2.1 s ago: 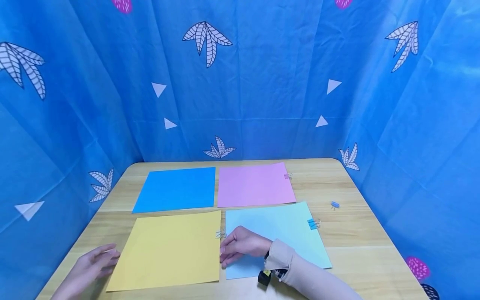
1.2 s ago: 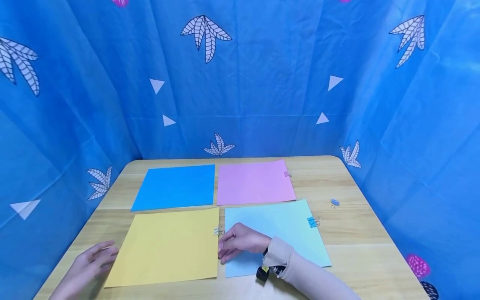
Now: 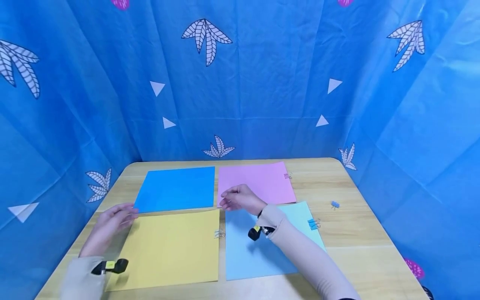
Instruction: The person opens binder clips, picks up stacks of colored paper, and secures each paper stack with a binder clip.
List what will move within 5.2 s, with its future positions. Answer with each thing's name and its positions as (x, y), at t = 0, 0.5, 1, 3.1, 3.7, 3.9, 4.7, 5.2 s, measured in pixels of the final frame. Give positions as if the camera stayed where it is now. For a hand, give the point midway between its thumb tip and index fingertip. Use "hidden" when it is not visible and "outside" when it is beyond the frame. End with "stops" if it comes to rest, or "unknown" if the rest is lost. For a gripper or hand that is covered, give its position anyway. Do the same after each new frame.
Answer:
bright blue paper stack: (177, 189) (177, 189) (177, 189) (171, 183) (183, 173) (195, 172) (232, 170) (230, 174)
left hand: (129, 208) (128, 196) (136, 193) (125, 182) (138, 173) (150, 171) (191, 176) (191, 176)
right hand: (219, 198) (206, 190) (202, 186) (207, 187) (219, 178) (232, 175) (267, 172) (266, 172)

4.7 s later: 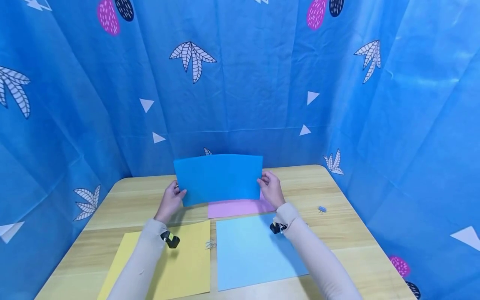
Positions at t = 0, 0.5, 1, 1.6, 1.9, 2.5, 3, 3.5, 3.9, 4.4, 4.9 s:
bright blue paper stack: (221, 178) (219, 182) (219, 182) (222, 188) (225, 193) (231, 192) (227, 191) stops
small blue binder clip: (322, 209) (322, 209) (322, 209) (322, 209) (322, 209) (322, 209) (322, 209) (322, 209) (319, 208) (311, 208) (308, 206)
left hand: (180, 186) (181, 186) (183, 191) (180, 189) (183, 194) (190, 195) (186, 195) stops
right hand: (254, 179) (254, 179) (254, 182) (258, 182) (262, 187) (268, 187) (297, 183) (325, 205) (316, 208) (308, 207) (307, 205)

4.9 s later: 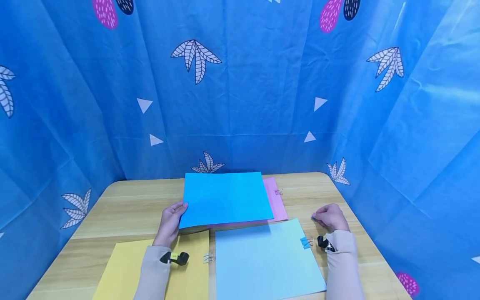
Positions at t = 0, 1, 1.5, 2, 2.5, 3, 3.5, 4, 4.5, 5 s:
bright blue paper stack: (225, 198) (228, 200) (228, 200) (229, 200) (233, 202) (234, 201) stops
small blue binder clip: (313, 217) (315, 215) (307, 208) (293, 199) (284, 198) (282, 197) (281, 196) stops
left hand: (182, 203) (185, 204) (184, 204) (186, 204) (190, 205) (192, 204) stops
right hand: (313, 217) (316, 214) (308, 207) (294, 199) (286, 199) (284, 198) stops

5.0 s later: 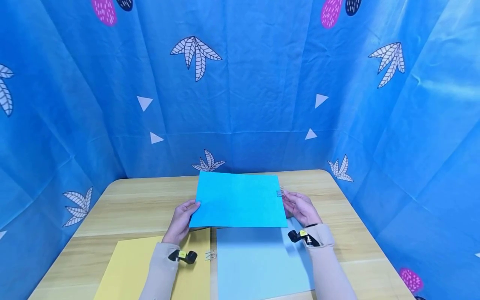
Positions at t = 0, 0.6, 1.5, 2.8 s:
bright blue paper stack: (239, 200) (234, 196) (222, 203) hidden
small blue binder clip: (278, 193) (274, 186) (262, 190) hidden
left hand: (197, 202) (192, 202) (179, 207) unknown
right hand: (282, 193) (278, 195) (261, 204) unknown

